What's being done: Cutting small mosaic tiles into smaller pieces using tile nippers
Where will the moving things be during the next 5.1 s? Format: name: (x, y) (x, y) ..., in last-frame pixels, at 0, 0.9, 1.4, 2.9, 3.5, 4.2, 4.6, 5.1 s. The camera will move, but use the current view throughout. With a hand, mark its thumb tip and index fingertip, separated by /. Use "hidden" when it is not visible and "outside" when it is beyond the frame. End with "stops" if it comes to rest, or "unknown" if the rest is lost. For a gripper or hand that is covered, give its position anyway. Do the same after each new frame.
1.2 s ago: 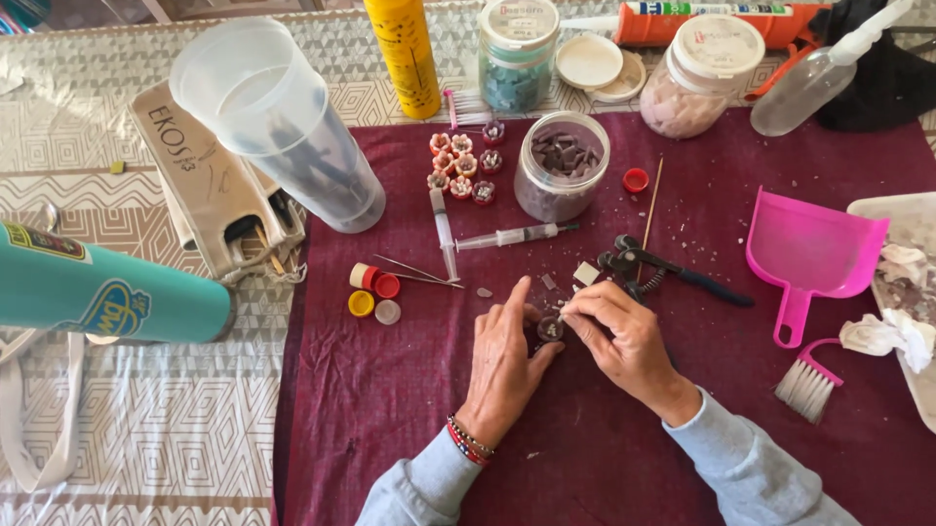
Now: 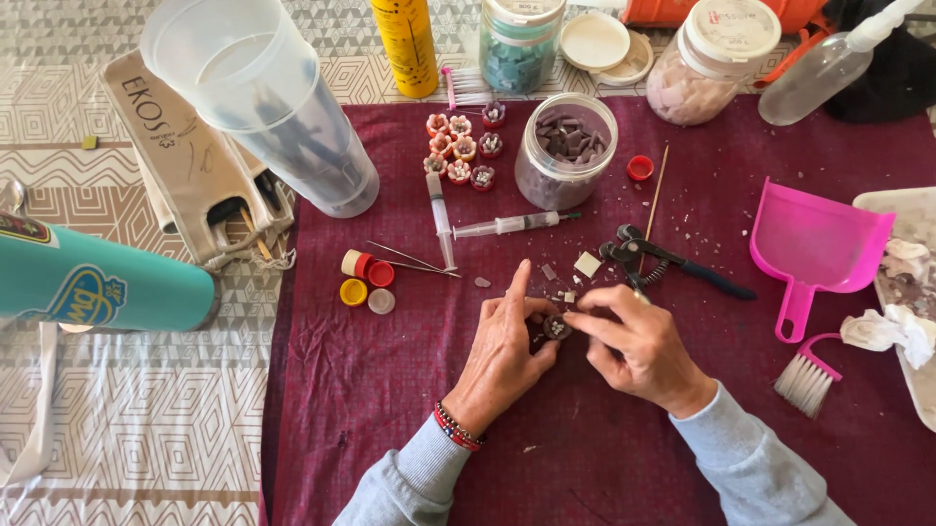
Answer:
tiny white tile piece: hidden hidden hidden (576, 309) (578, 328) (579, 336) stops
left hand: (550, 350)/(523, 263) (549, 349)/(524, 263) (549, 349)/(524, 263) (558, 316)/(555, 310) (573, 335)/(577, 327) (579, 339)/(574, 338) (575, 334)/(572, 342) (584, 340)/(575, 343)
right hand: (590, 328)/(569, 322) (587, 332)/(555, 326) (587, 331)/(553, 325) (582, 332)/(582, 306) (587, 330)/(584, 323) (584, 338)/(587, 333) (596, 331)/(597, 331) (603, 334)/(597, 336)

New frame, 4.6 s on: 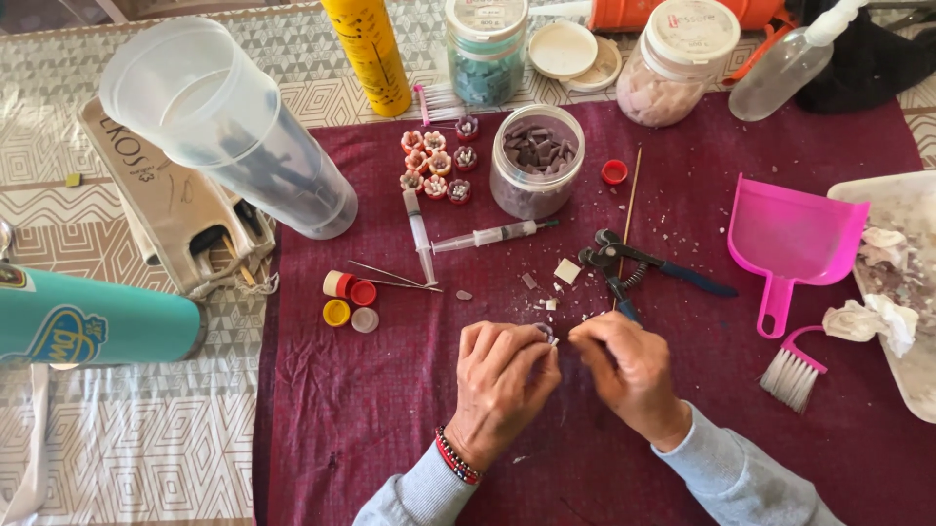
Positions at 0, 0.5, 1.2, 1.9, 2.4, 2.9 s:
left hand: (552, 343)/(549, 351) (560, 348)/(551, 352) (563, 354)/(557, 354) (564, 356)/(556, 337) (544, 366)/(513, 277) (544, 360)/(518, 277)
right hand: (575, 337)/(576, 338) (581, 341)/(575, 343) (578, 333)/(561, 345) (571, 337)/(567, 341) (549, 321)/(545, 318) (543, 328)/(539, 325)

